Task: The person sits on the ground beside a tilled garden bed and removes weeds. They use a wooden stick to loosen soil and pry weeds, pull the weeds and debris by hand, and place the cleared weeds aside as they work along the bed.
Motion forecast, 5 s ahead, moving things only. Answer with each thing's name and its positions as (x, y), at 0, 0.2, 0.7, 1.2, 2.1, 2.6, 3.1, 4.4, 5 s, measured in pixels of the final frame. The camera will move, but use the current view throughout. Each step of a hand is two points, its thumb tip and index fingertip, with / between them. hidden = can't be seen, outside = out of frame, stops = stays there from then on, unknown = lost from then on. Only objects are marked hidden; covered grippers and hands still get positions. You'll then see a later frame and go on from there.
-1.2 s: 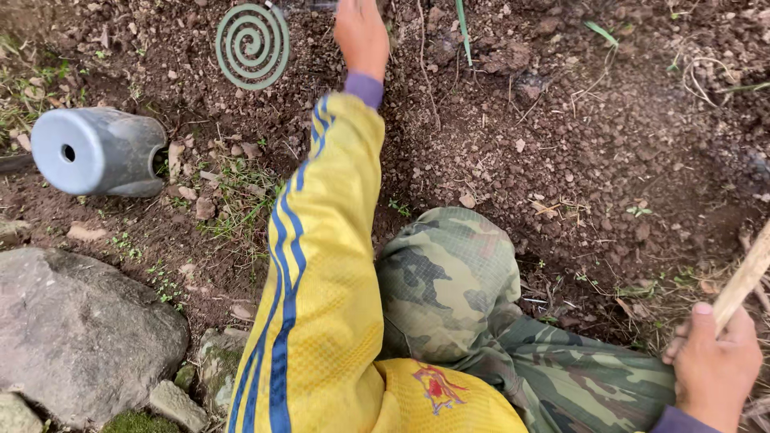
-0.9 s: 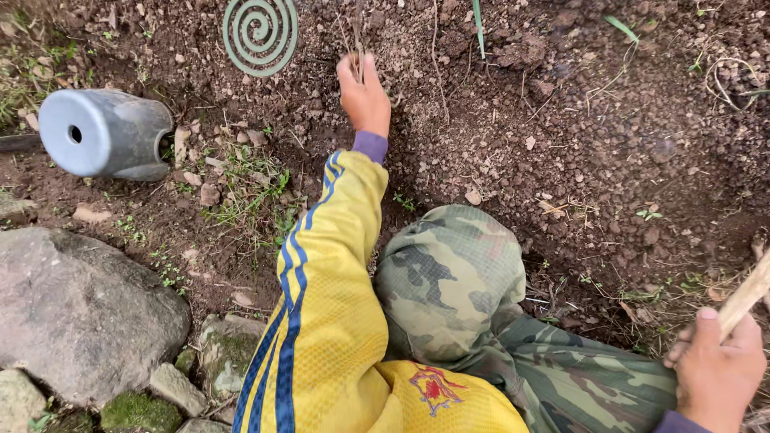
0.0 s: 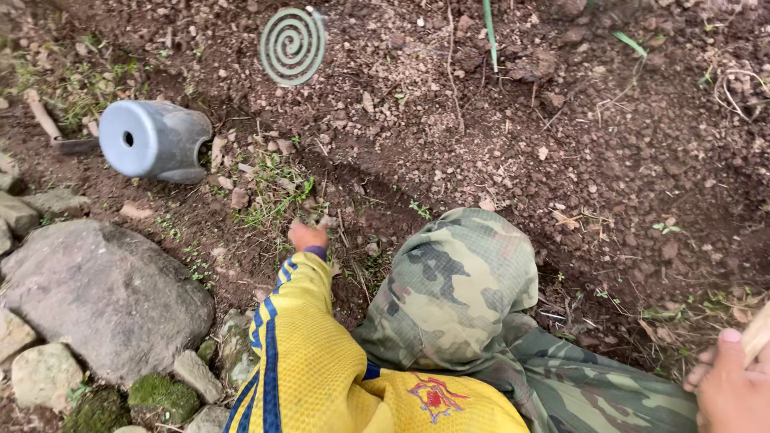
wooden stick: (756, 334) (751, 330) (733, 270) (644, 327) (553, 396) (169, 166) (111, 182) (291, 167) (316, 308)
small bunch of dry weed stems: (319, 219) (351, 200) (352, 246) (284, 374) (88, 346) hidden hidden hidden hidden
left hand: (325, 216)/(304, 219) (353, 194)/(349, 198) (381, 245)/(377, 244) (313, 373)/(312, 376) (107, 314)/(109, 323) (71, 388)/(95, 390) (99, 407)/(116, 401) (68, 292)/(81, 285) (42, 38)/(74, 45)
right hand: (731, 334)/(723, 339) (727, 331)/(722, 336) (671, 294)/(675, 281) (621, 369)/(615, 380) (494, 384)/(541, 388) (162, 232)/(235, 211) (110, 222)/(166, 192) (270, 216)/(325, 211) (260, 341)/(293, 342)

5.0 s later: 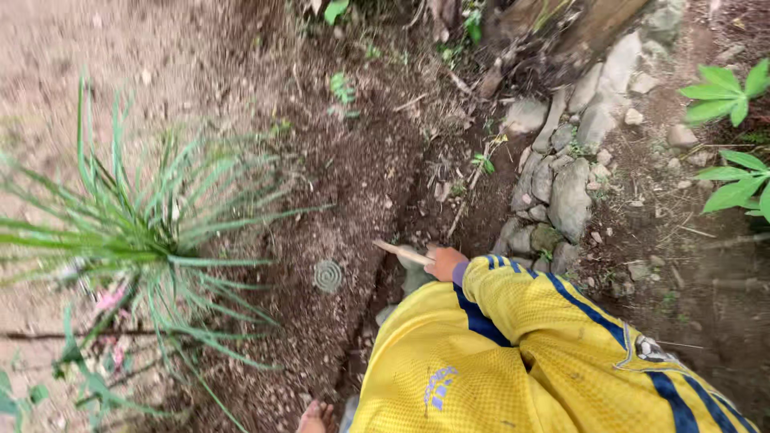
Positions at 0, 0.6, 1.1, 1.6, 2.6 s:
wooden stick: (409, 254) (428, 240) (417, 230) (417, 236) (396, 305)
left hand: (318, 378)/(318, 377) (343, 356)/(347, 356) (377, 364)/(375, 363) (378, 380)/(380, 379) outside/(399, 431)
right hand: (421, 270)/(426, 265) (437, 249)/(444, 245) (430, 240)/(444, 236) (427, 244)/(440, 239) (414, 305)/(417, 296)

